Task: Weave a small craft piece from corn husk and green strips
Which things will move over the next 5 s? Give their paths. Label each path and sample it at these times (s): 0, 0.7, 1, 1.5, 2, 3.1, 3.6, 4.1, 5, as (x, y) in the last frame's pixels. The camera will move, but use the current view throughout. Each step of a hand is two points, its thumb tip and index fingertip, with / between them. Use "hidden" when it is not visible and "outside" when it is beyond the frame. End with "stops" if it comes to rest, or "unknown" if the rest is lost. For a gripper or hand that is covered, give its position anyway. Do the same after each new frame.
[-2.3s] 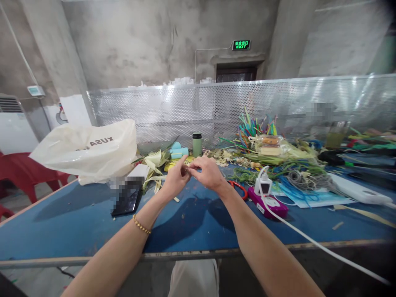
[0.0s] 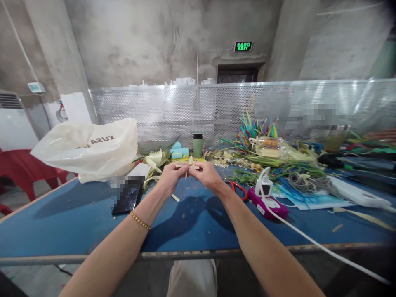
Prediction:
left hand: (192, 167)/(190, 167) (190, 164)/(189, 168) (189, 164)/(186, 170) (188, 163)/(187, 166) (192, 165)/(194, 165) (193, 164)/(191, 171) (192, 165)/(191, 165) (196, 168)/(195, 172) (198, 172)/(195, 176)
right hand: (189, 170)/(191, 176) (186, 169)/(188, 176) (185, 170)/(188, 178) (186, 166)/(190, 176) (193, 159)/(194, 168) (191, 163)/(193, 171) (190, 161)/(193, 170) (193, 162)/(195, 167) (193, 162)/(195, 167)

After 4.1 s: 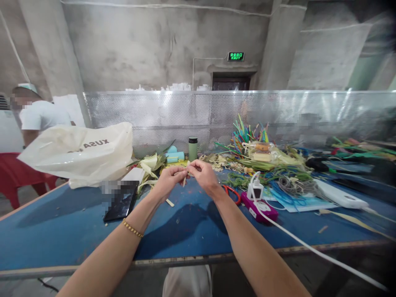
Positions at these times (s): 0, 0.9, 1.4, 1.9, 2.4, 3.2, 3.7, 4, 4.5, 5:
small woven corn husk piece: (186, 172) (187, 174) (187, 173) (187, 176) (187, 176) (187, 175) (187, 178) (186, 179) (181, 182) (176, 170)
left hand: (189, 172)/(188, 176) (192, 176)/(189, 180) (191, 174)/(190, 177) (192, 177)/(189, 180) (191, 176)/(188, 180) (191, 177)/(188, 181) (191, 178)/(187, 182) (189, 178)/(186, 182) (183, 177)/(182, 182) (180, 169)/(178, 173)
right hand: (187, 166)/(188, 171) (187, 167)/(189, 171) (188, 163)/(190, 170) (186, 166)/(188, 173) (186, 165)/(188, 173) (186, 166)/(188, 173) (186, 167)/(188, 174) (186, 169)/(187, 176) (202, 192)/(196, 188) (199, 223)/(200, 228)

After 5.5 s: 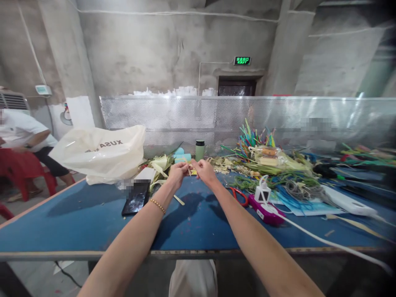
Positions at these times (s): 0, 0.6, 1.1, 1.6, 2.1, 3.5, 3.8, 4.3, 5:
small woven corn husk piece: (189, 167) (195, 170) (197, 168) (198, 170) (199, 170) (196, 163) stops
left hand: (193, 164)/(190, 167) (199, 169)/(195, 173) (201, 166)/(197, 171) (204, 173)/(200, 176) (203, 170)/(200, 175) (199, 164)/(196, 163) (198, 163)/(193, 159) stops

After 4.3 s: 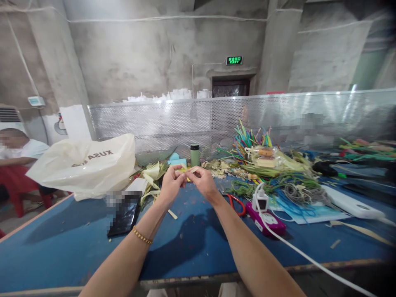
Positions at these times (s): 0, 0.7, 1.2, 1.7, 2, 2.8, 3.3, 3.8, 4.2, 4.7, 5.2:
small woven corn husk piece: (186, 172) (188, 172) (187, 172) (184, 174) (186, 176) (185, 176) (187, 177) (188, 174) (185, 175) (184, 178) (189, 181)
left hand: (188, 173)/(183, 168) (190, 175)/(185, 168) (189, 173)/(188, 170) (188, 175)/(188, 180) (190, 177)/(187, 183) (189, 176)/(185, 182) (191, 176)/(188, 181) (189, 172)/(189, 178) (188, 173)/(187, 178) (188, 174)/(185, 179) (197, 186)/(193, 187)

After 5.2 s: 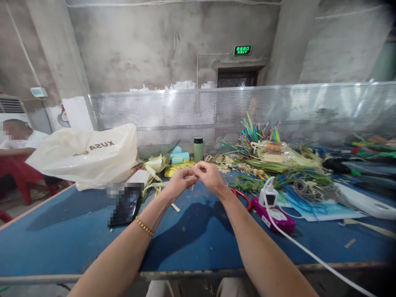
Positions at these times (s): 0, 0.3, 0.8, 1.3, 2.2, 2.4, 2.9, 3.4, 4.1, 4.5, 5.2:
small woven corn husk piece: (193, 173) (194, 171) (194, 172) (193, 174) (188, 168) (188, 167) (189, 166) (190, 164) (187, 168) (191, 170) (191, 172)
left hand: (201, 178)/(197, 179) (199, 174)/(195, 173) (200, 178)/(198, 179) (199, 177)/(196, 180) (193, 170)/(189, 174) (191, 169)/(187, 174) (191, 167)/(188, 171) (189, 168)/(188, 166) (186, 171)/(189, 171) (190, 170)/(192, 169) (194, 172)/(193, 176)
right hand: (192, 168)/(196, 174) (194, 164)/(195, 172) (194, 164)/(195, 173) (192, 167)/(192, 174) (190, 174)/(191, 180) (188, 174)/(192, 182) (189, 171)/(190, 179) (192, 166)/(193, 174) (186, 171)/(189, 168) stops

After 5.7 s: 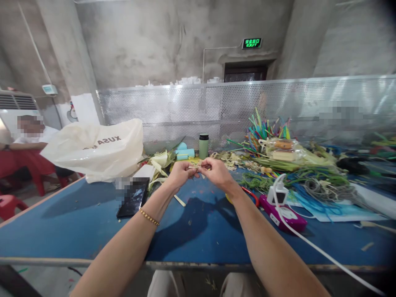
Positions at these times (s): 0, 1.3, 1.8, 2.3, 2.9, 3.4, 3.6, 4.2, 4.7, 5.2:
left hand: (202, 170)/(199, 172) (196, 165)/(196, 169) (198, 166)/(198, 173) (200, 167)/(196, 174) (199, 167)/(199, 172) (201, 169)/(199, 172) (201, 167)/(200, 168) (198, 165)/(198, 165) (200, 165)/(198, 168) (197, 162)/(193, 170)
right hand: (199, 168)/(200, 168) (200, 167)/(198, 154) (199, 166)/(199, 168) (197, 165)/(201, 166) (196, 162)/(201, 167) (200, 160)/(203, 167) (202, 159)/(206, 164) (198, 160)/(199, 169) (196, 164)/(201, 172) (196, 166)/(200, 174)

